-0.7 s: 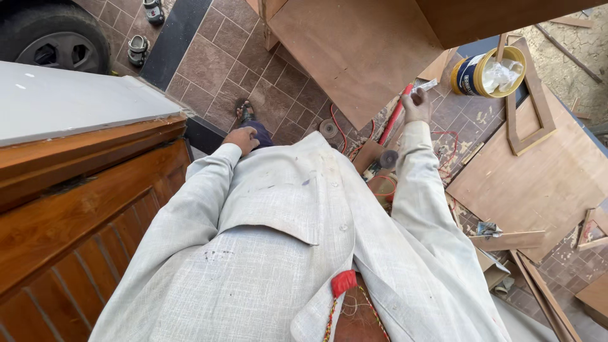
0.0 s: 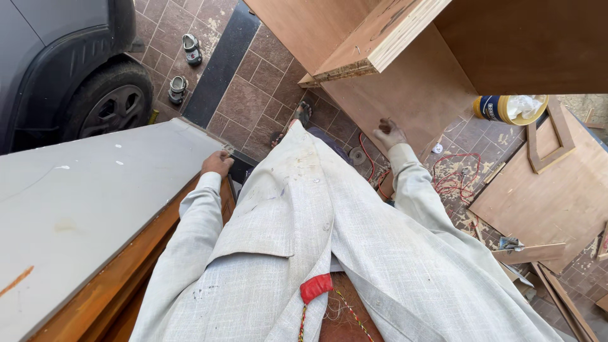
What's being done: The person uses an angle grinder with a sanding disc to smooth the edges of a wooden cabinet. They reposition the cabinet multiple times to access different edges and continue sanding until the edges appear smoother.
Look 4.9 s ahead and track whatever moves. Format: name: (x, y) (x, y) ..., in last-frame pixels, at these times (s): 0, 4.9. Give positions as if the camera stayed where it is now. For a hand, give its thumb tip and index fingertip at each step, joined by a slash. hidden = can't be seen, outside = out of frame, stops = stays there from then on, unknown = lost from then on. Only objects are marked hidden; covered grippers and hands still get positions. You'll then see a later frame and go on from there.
plywood cabinet: (418, 52) (329, 89)
left hand: (233, 158)/(227, 151) (200, 37)/(201, 29)
right hand: (367, 125)/(377, 110) (402, 82)/(409, 96)

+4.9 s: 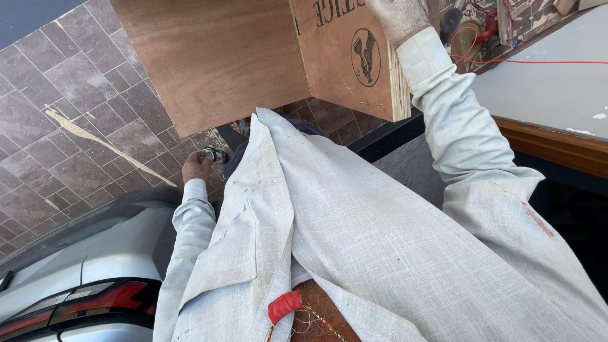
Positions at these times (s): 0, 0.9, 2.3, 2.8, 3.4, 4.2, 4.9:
plywood cabinet: (290, 43) (286, 36) (305, 36) (317, 31) outside outside outside
left hand: (213, 153)/(205, 147) (223, 149)/(214, 144) (247, 147)/(239, 142) (244, 141)/(239, 137) (221, 93)/(209, 97) (229, 71)/(230, 82) (208, 43)/(181, 39)
right hand: (365, 2)/outside outside outside outside outside outside outside

